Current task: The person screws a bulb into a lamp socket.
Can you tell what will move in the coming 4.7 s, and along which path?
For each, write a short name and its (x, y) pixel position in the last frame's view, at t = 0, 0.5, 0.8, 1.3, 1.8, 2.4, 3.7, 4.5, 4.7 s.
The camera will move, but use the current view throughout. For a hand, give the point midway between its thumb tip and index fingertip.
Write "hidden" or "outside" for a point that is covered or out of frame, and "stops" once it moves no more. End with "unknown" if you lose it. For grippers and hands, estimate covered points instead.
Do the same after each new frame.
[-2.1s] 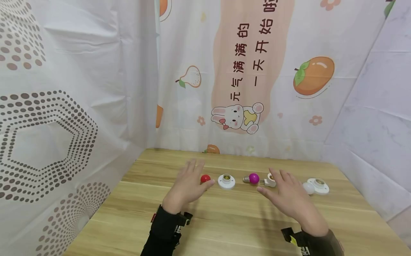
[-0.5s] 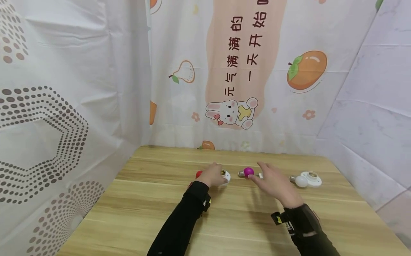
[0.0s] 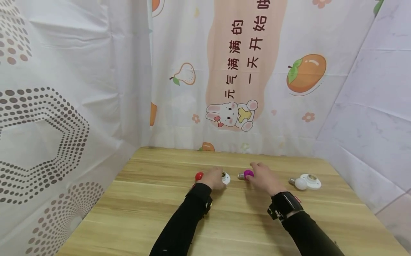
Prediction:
magenta light bulb: (247, 174) (246, 175) (243, 177) (244, 176) (243, 176) (245, 171) (235, 174) (240, 171) (241, 170)
red light bulb: (199, 176) (197, 178) (196, 178) (193, 178) (191, 178) stops
left hand: (228, 181) (228, 182) (228, 182) (226, 181) (228, 176) (228, 175) (238, 185) stops
right hand: (253, 171) (249, 177) (249, 182) (246, 176) (244, 178) (247, 172) (236, 175) (239, 172) (241, 171)

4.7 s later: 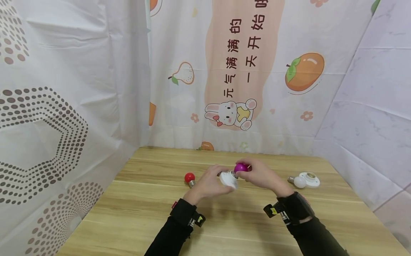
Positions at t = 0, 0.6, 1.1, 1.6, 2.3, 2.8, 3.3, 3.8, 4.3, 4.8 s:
white round-base lamp socket: (228, 179) (227, 177) (228, 178) (227, 175) (227, 168) (228, 167) (229, 168) (229, 169) (227, 168) (226, 167)
left hand: (236, 181) (235, 179) (236, 179) (234, 177) (230, 167) (231, 166) (232, 168) (232, 168) (230, 166) (229, 165)
right hand: (240, 170) (242, 171) (242, 171) (237, 168) (245, 166) (245, 163) (246, 162) (246, 160) (246, 163) (245, 165)

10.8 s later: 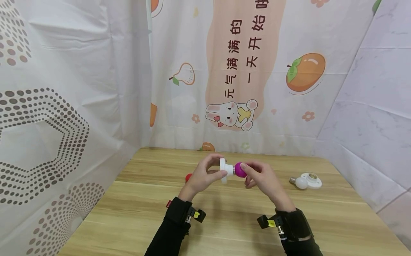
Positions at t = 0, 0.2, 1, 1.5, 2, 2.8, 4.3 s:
right hand: (244, 167) (244, 165) (242, 170) (242, 168) (242, 168) (244, 168) (230, 179)

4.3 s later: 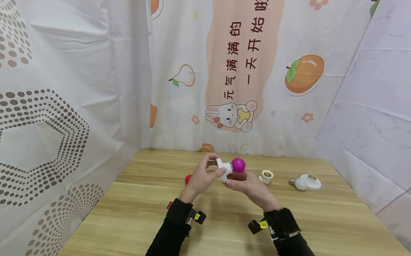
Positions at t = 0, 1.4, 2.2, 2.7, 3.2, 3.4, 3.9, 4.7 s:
magenta light bulb: (238, 165) (233, 159) (227, 173) (226, 176) (226, 176) (225, 175) stops
white round-base lamp socket: (225, 169) (224, 169) (227, 183) stops
left hand: (226, 164) (227, 170) (229, 188) stops
right hand: (229, 180) (234, 174) (233, 189) (232, 192) (232, 193) (233, 191) (234, 189) (265, 174)

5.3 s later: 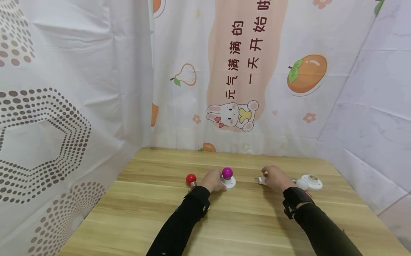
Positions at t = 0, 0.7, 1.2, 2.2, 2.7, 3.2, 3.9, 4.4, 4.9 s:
white plug-in lamp socket: (263, 180) (251, 181) (242, 178) (229, 178) (228, 180) (227, 180) (227, 184) (226, 195) (225, 202)
left hand: (229, 187) (227, 187) (233, 174) (234, 181) (234, 183) (232, 185) (230, 190) (228, 200) (227, 207)
right hand: (269, 177) (257, 179) (247, 176) (235, 179) (233, 180) (233, 180) (230, 185) (228, 197) (228, 204)

